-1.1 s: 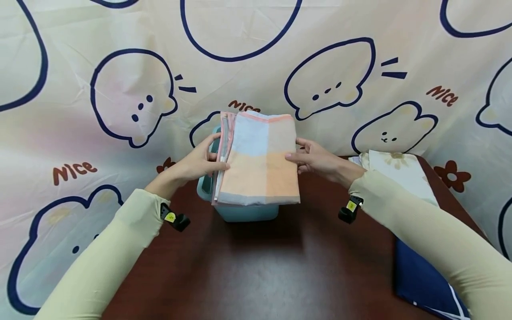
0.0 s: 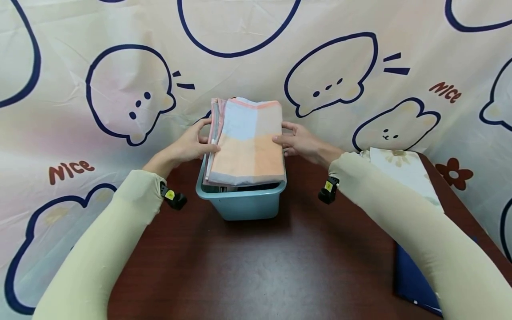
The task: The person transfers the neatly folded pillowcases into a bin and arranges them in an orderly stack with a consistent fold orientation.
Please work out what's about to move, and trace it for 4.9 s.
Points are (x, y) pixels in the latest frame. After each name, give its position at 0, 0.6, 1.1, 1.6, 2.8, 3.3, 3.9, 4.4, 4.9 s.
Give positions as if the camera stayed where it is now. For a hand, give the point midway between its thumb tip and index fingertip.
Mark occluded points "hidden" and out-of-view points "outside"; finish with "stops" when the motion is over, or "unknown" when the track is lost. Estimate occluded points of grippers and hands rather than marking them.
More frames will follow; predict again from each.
folded pastel plaid pillowcase: (246, 143) (243, 146) (243, 154) (243, 155) (245, 158) stops
left hand: (213, 132) (214, 137) (213, 146) (213, 150) (216, 155) stops
right hand: (268, 131) (265, 134) (264, 140) (264, 141) (264, 146) stops

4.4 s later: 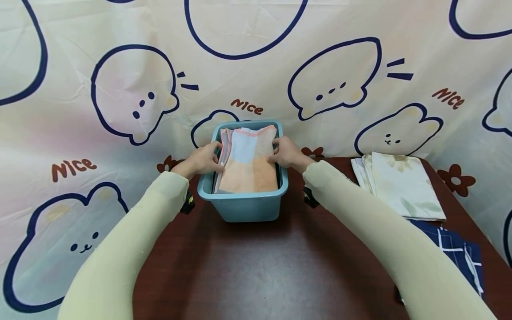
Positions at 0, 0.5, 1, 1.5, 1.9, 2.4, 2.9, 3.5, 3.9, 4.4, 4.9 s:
folded pastel plaid pillowcase: (247, 161) (248, 161) (253, 172) stops
left hand: (219, 159) (219, 159) (221, 159) (220, 159) (222, 158) (218, 155) (225, 157) (232, 166) (241, 172) (250, 181) (268, 187)
right hand: (264, 151) (264, 151) (262, 152) (262, 151) (264, 149) (269, 148) (285, 150) (301, 165) (308, 171) (316, 175) (327, 175)

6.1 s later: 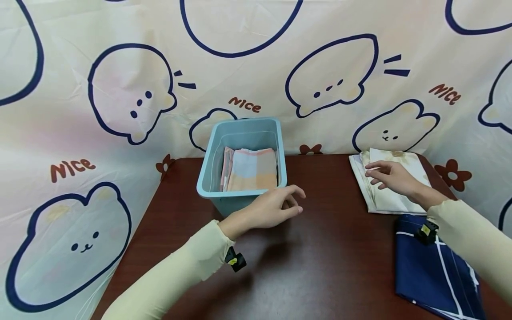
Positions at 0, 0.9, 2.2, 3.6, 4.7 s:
folded white floral pillowcase: (393, 180) (393, 180) (394, 181) (342, 188) (344, 191)
left hand: (299, 205) (309, 219) (303, 213) (305, 212) (309, 196)
right hand: (359, 170) (371, 181) (366, 190) (317, 196) (365, 186)

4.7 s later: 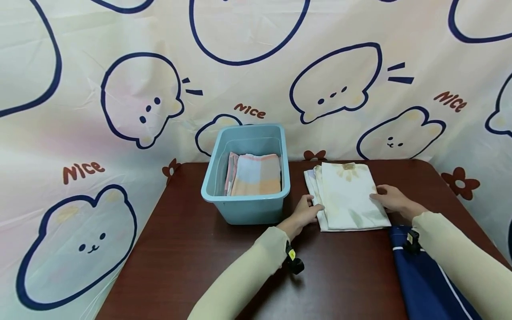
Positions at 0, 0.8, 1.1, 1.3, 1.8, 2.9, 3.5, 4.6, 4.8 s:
folded white floral pillowcase: (347, 196) (342, 207) (341, 206) (341, 205) (341, 206) (344, 204) (350, 201) (352, 195) (351, 194)
right hand: (370, 192) (358, 201) (356, 199) (356, 198) (357, 200) (361, 194) (370, 190) (376, 186) (376, 185)

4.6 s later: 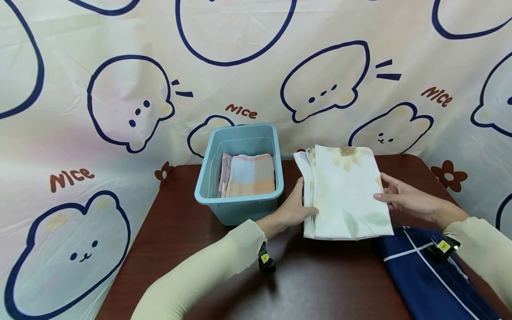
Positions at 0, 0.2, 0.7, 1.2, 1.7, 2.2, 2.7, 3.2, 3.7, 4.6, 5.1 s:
folded white floral pillowcase: (344, 192) (344, 191) (344, 186) (339, 182) (329, 181) (320, 177) (310, 172) (297, 170) (284, 169) (265, 165) (257, 163)
left hand: (307, 189) (307, 188) (308, 183) (302, 179) (290, 176) (282, 171) (274, 168) (262, 166) (249, 164) (232, 160) (224, 158)
right hand: (367, 183) (367, 181) (368, 175) (365, 171) (354, 168) (345, 163) (336, 158) (321, 157) (309, 153) (291, 151) (282, 150)

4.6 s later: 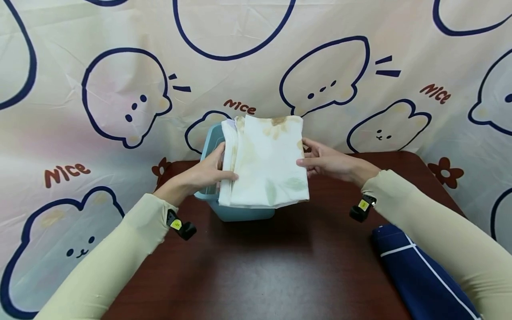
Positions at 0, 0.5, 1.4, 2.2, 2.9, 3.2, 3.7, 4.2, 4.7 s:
folded white floral pillowcase: (264, 162) (256, 159) (242, 154) (237, 151) (239, 156) (239, 157) (239, 159) stops
left hand: (231, 156) (223, 154) (212, 147) (208, 144) (212, 151) (211, 153) (211, 157) stops
right hand: (290, 148) (281, 147) (266, 142) (258, 140) (257, 147) stops

